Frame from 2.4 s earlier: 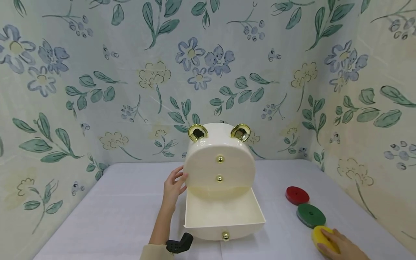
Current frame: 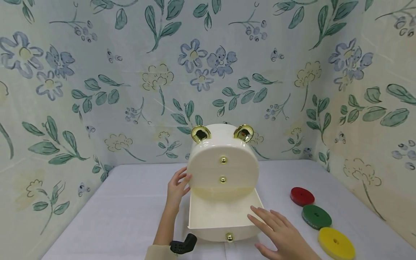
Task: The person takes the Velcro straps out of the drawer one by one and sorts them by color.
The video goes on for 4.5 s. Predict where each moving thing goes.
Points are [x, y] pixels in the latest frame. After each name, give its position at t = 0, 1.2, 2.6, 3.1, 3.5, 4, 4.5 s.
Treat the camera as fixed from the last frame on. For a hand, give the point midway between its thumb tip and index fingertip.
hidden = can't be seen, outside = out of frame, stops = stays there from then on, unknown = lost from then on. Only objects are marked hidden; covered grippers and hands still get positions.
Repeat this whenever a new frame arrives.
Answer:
cream drawer with gold knob: [228, 217] [228, 217] [225, 205] [224, 202] [224, 199] stops
right hand: [254, 233] outside [217, 238] [215, 230] [215, 224] [216, 221] [217, 215]

